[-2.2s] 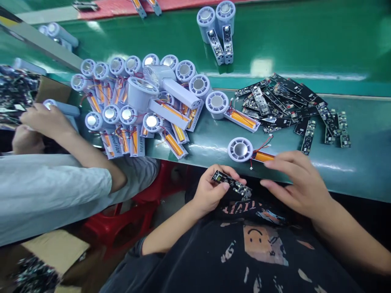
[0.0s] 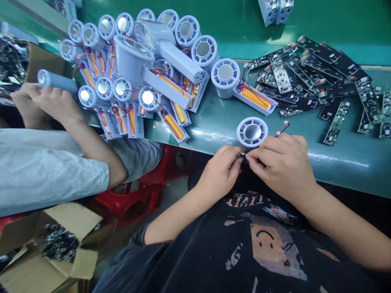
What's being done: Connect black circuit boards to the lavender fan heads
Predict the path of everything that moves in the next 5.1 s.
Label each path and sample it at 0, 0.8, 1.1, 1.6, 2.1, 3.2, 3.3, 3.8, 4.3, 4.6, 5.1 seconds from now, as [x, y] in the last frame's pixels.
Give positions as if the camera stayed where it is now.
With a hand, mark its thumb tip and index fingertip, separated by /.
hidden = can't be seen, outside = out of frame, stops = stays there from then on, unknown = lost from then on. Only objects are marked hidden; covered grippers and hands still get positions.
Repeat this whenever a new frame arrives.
lavender fan with orange battery: [254, 135] [254, 135] [254, 135] [254, 135] [254, 135] [260, 141] stops
black circuit board: [241, 155] [242, 157] [240, 161] [241, 162] [246, 165] [243, 164] [245, 167] [242, 160] [246, 159] [242, 166] [241, 163]
left hand: [239, 158]/[247, 153] [243, 159]/[250, 156] [242, 164]/[251, 152] [243, 170]/[251, 153] [247, 171]/[252, 154] [251, 163]/[254, 162] [253, 166]/[256, 162] [251, 164]/[244, 155] [251, 163]/[244, 153] [248, 164]/[253, 162] [249, 162]/[250, 161]
right hand: [249, 153]/[253, 163] [250, 152]/[254, 161] [277, 149]/[276, 142] [289, 143]/[290, 127] [287, 146]/[285, 130] [259, 161]/[257, 166] [258, 160]/[258, 168] [258, 159]/[254, 163] stops

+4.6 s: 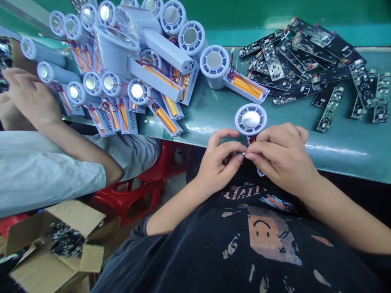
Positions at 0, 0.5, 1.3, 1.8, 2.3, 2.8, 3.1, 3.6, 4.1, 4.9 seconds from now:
black circuit board: [235, 155] [234, 153] [242, 148] [240, 147] [244, 157] [239, 149] stops
left hand: [241, 154]/[246, 151] [242, 152]/[243, 150] [247, 151]/[243, 144] [247, 152]/[244, 138] [255, 158]/[251, 156] [248, 152]/[247, 147] [244, 152]/[239, 143] [243, 150]/[241, 139] [241, 153]/[240, 144] [246, 151]/[246, 143]
right hand: [247, 150]/[249, 155] [249, 148]/[247, 153] [252, 145]/[254, 151] [255, 150]/[260, 131] [256, 151]/[248, 152] [255, 148]/[250, 151] [253, 146]/[249, 148] [251, 145]/[245, 146] [246, 146]/[244, 150] [251, 143]/[251, 147]

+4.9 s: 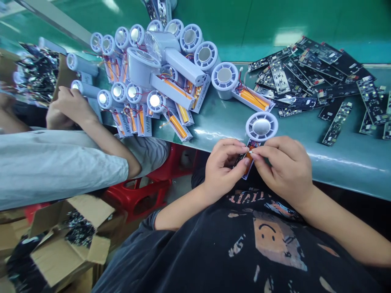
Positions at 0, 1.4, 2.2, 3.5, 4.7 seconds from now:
lavender fan with orange battery: [258, 136] [257, 137] [258, 137] [258, 144] [260, 142]
black circuit board: [241, 157] [245, 158] [246, 154] [273, 171] [275, 176]
left hand: [249, 159]/[249, 153] [248, 158]/[255, 153] [253, 161]/[251, 150] [254, 176]/[263, 147] [257, 153]/[256, 153]
right hand: [254, 153]/[254, 156] [257, 155]/[255, 159] [256, 153]/[254, 157] [259, 175]/[260, 187] [264, 168]/[259, 181]

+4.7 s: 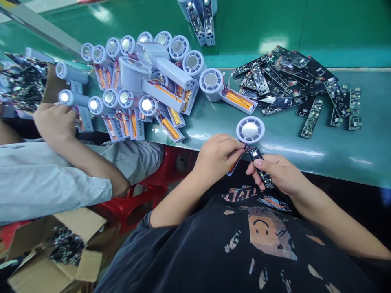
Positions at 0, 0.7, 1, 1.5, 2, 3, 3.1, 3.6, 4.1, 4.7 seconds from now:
lavender fan with orange battery: [247, 138] [249, 137] [249, 137] [248, 138] [248, 138] [247, 139] [248, 138] [243, 142] [240, 147] [238, 147]
left hand: [244, 148]/[244, 148] [240, 145]/[251, 131] [240, 135]/[258, 124] [237, 155]/[243, 149] [238, 152]/[243, 145] [241, 143]/[258, 122] [242, 141]/[262, 121] [238, 141]/[253, 115] [234, 147]/[243, 127] [235, 150]/[237, 129]
right hand: [250, 160]/[248, 174] [246, 158]/[246, 171] [248, 154]/[249, 169] [250, 154]/[249, 169] [249, 154]/[248, 169] [249, 154]/[251, 168] [249, 154]/[251, 168] [251, 157]/[252, 144] [257, 161]/[253, 152] [262, 162]/[255, 155]

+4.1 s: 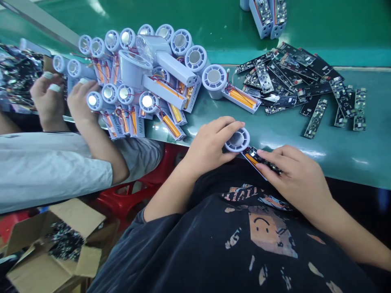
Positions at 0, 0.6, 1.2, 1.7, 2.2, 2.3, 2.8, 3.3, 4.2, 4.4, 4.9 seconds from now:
lavender fan with orange battery: [242, 146] [241, 147] [241, 148] [243, 147] [372, 125] outside outside stops
black circuit board: [263, 161] [262, 161] [257, 155] [257, 152] [386, 151] outside outside stops
lavender fan with orange battery: [225, 85] [225, 85] [225, 85] [225, 85] [225, 85] [225, 85] [227, 106] [259, 137] [257, 133] [261, 132] [255, 134]
black circuit board: [316, 118] [316, 118] [316, 118] [316, 118] [316, 118] [316, 118] [316, 118] [336, 129] [244, 147] [243, 144] [241, 145]
left hand: [235, 146]/[246, 126] [236, 150]/[239, 128] [239, 151]/[240, 130] [239, 152]/[239, 130] [235, 154]/[236, 126] [237, 148]/[246, 131] [247, 119]/[253, 116] [245, 162]/[258, 160] [251, 153]/[257, 145] [253, 149]/[259, 142] [251, 145]/[254, 140]
right hand: [259, 161]/[255, 151] [264, 162]/[257, 155] [260, 160]/[253, 152] [253, 156]/[250, 139] [350, 144]/[358, 133] outside [324, 130]/[333, 114] [339, 147]/[337, 130] [262, 138]/[259, 142] [269, 132]/[265, 138] [256, 143]/[254, 144]

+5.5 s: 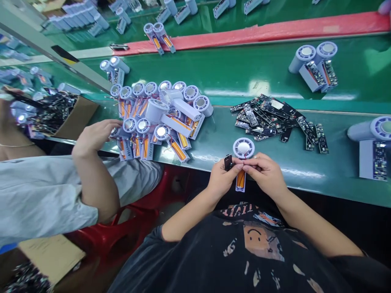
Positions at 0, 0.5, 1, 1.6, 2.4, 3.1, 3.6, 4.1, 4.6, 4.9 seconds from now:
black circuit board: [229, 163] [217, 162] [228, 174] [229, 171] [232, 167] [232, 165] [228, 169] [231, 163] stops
left hand: [244, 163]/[241, 164] [221, 165]/[221, 155] [227, 189]/[229, 170] [229, 174]/[233, 164] [231, 171]/[237, 162] [231, 169]/[238, 161] [229, 173]/[233, 164] [233, 170]/[235, 166] [234, 167]/[231, 165] [233, 167]/[231, 158]
right hand: [243, 165]/[239, 163] [243, 165]/[240, 167] [241, 164]/[238, 168] [242, 164]/[238, 166] [241, 164]/[239, 170] [243, 167]/[243, 162] [247, 162]/[244, 154] [240, 167]/[235, 170] [237, 165]/[232, 167] [240, 161]/[236, 163]

